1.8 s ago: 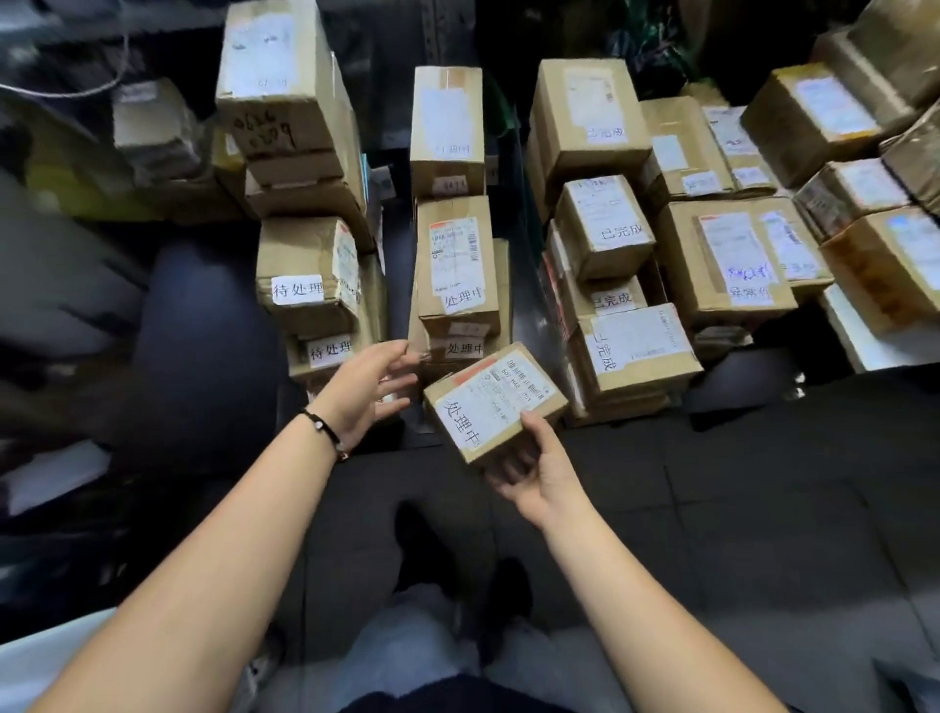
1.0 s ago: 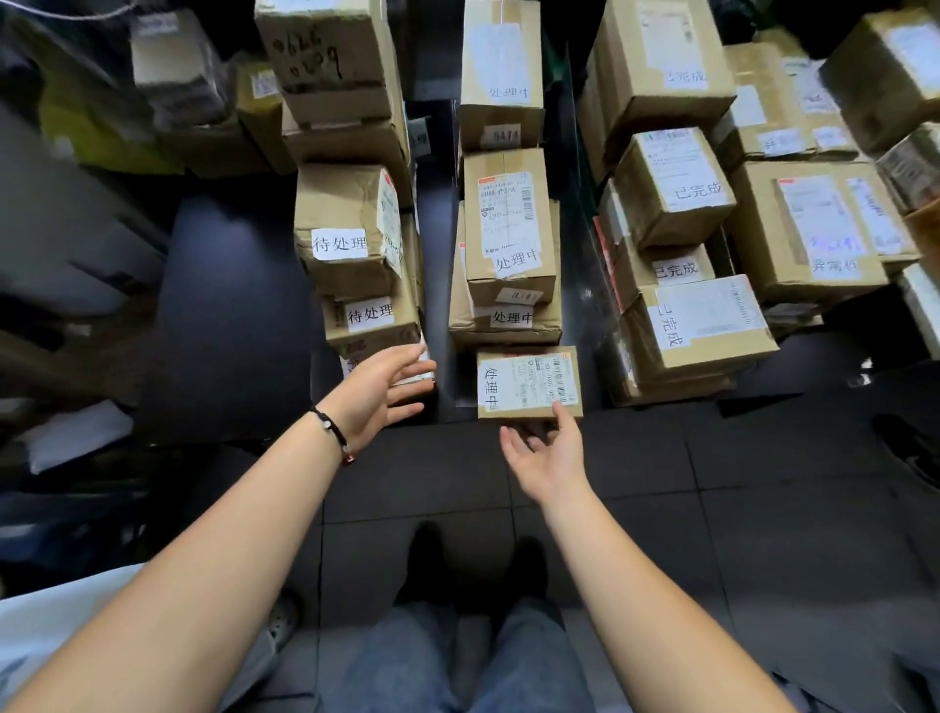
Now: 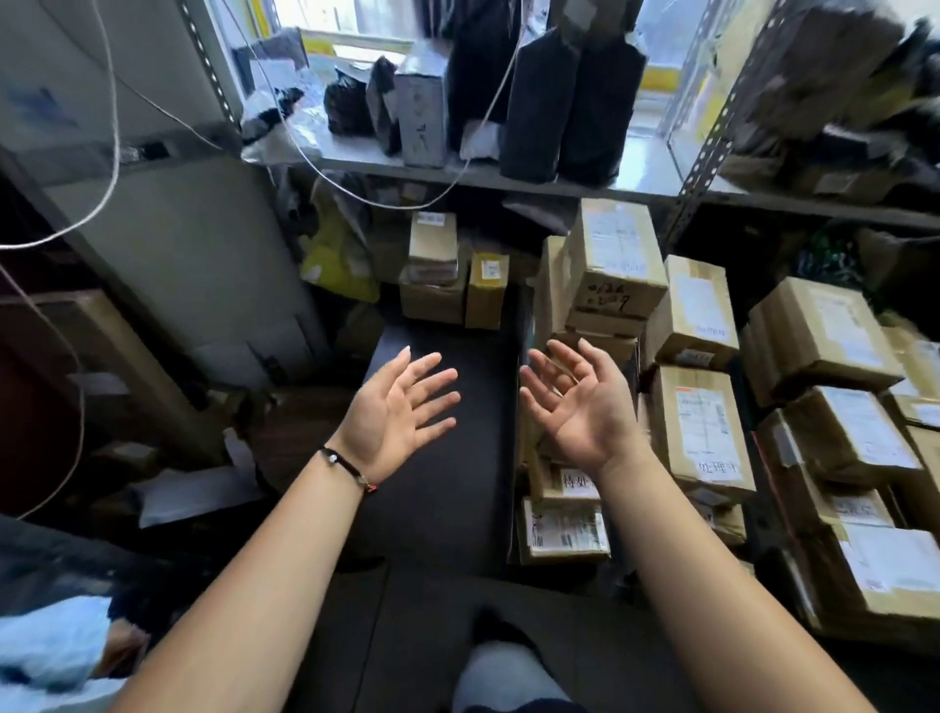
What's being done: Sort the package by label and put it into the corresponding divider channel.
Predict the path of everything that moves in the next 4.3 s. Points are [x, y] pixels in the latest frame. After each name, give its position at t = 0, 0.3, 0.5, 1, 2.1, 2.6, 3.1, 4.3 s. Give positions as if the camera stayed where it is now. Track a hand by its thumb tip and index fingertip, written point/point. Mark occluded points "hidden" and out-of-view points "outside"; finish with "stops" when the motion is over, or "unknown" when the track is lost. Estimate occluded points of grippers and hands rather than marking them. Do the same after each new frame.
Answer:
plain cardboard box with 待处理 sticker: [432, 245] [432, 245] [432, 245] [434, 242] [391, 250] [467, 280] [657, 361] [593, 374]
left hand: [410, 352]/[443, 357] [402, 284]/[422, 294] [392, 256]/[401, 264] [381, 233]/[386, 246] [360, 220]/[383, 242] [426, 270]/[438, 272] [622, 381]/[630, 395] [510, 356]/[519, 363]
right hand: [578, 345]/[548, 345] [523, 277]/[505, 277] [474, 251]/[467, 251] [400, 240]/[454, 230] [372, 282]/[395, 202] [504, 290]/[507, 302] [686, 401]/[665, 377] [617, 357]/[603, 375]

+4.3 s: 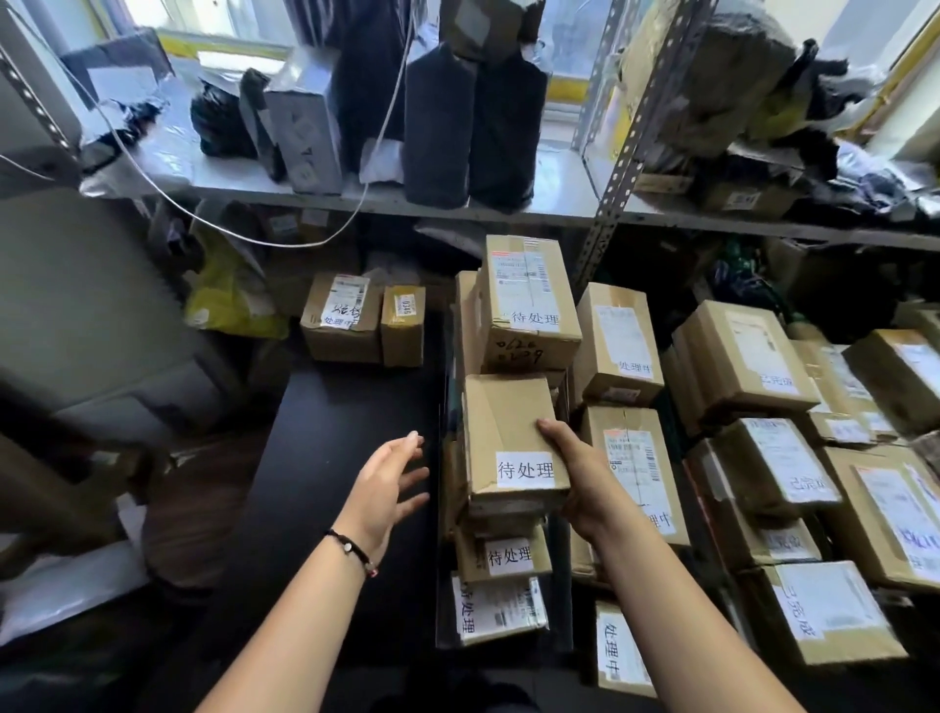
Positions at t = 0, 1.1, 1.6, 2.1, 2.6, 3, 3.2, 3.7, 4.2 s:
dented cardboard box with handwriting and 处理中 label: [342, 315] [342, 315] [342, 315] [342, 315] [342, 315] [346, 300] [342, 310] [335, 357] [293, 339]
left hand: [413, 438]/[427, 440] [388, 430]/[421, 440] [300, 377]/[328, 387] [254, 346]/[280, 356] [303, 306]/[317, 313] [319, 295]/[314, 315] [314, 305]/[309, 323] [288, 350]/[320, 369] [221, 331]/[247, 338]
right hand: [535, 426]/[523, 442] [638, 356]/[585, 354] [431, 346]/[433, 337] [344, 316]/[361, 315] [381, 299]/[381, 294] [343, 327]/[382, 322] [349, 328]/[366, 336] [351, 371]/[362, 363] [313, 369]/[326, 357]

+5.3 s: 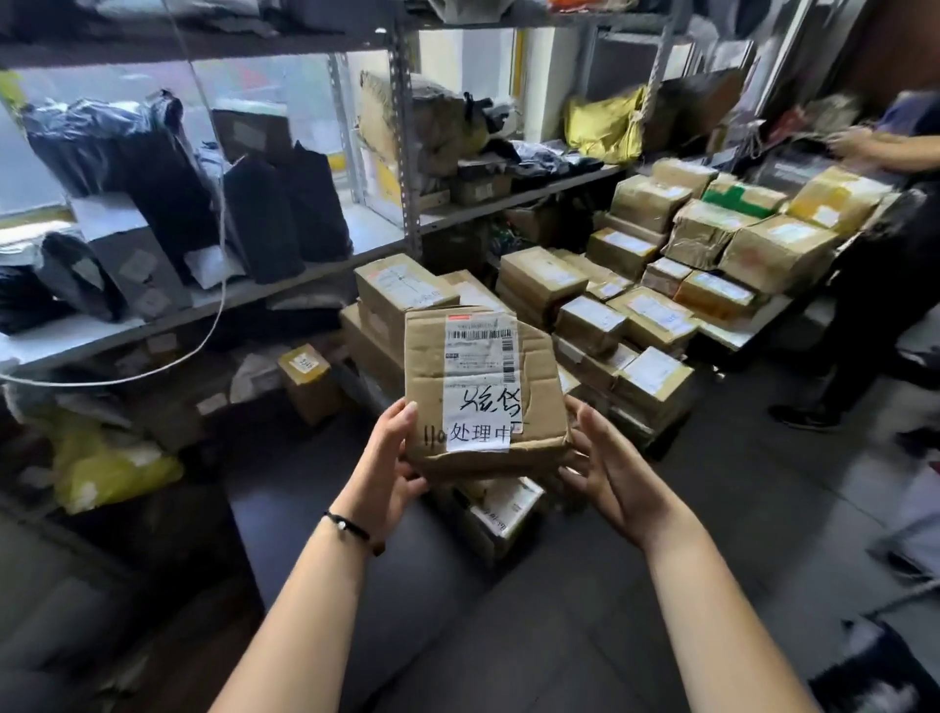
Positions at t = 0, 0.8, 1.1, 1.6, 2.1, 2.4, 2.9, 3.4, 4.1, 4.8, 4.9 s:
dented cardboard box with handwriting and 处理中 label: [485, 393] [589, 335] [566, 302] [558, 275] [566, 308] [565, 331] [533, 344] stops
left hand: [421, 410]/[435, 395] [581, 339]/[554, 343] [554, 305]/[527, 314] [561, 271]/[529, 285] [530, 304]/[517, 308] [509, 320]/[501, 322] [505, 310]/[489, 310] [518, 343]/[500, 336] [370, 387]/[364, 381] [287, 389]/[291, 384] [276, 400]/[280, 398]
right hand: [572, 418]/[551, 397] [665, 335]/[631, 335] [633, 283]/[602, 297] [618, 255]/[588, 271] [614, 287]/[590, 301] [612, 302]/[582, 329] [569, 315]/[560, 333] [589, 286]/[582, 287] [445, 341]/[435, 342] [326, 369]/[334, 369] [323, 377]/[334, 377]

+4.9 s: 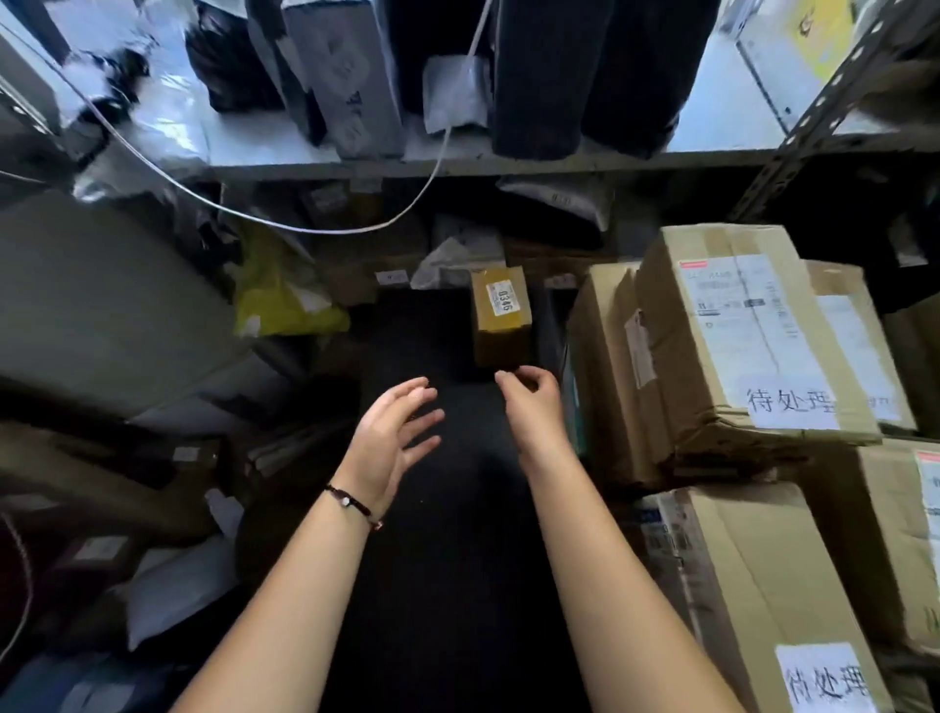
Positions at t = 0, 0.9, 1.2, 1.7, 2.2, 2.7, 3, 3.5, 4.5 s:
small yellow-taped box with 0346 sticker: [502, 313] [450, 305] [449, 284] [311, 280] [420, 592] outside outside outside outside
left hand: [419, 389]/[429, 379] [380, 337]/[393, 347] [357, 284]/[359, 299] [223, 345]/[298, 316] outside/[406, 544] outside outside outside outside
right hand: [501, 367]/[519, 361] [445, 344]/[480, 287] [454, 365]/[453, 289] [361, 421]/[381, 321] outside/[627, 618] outside outside outside outside

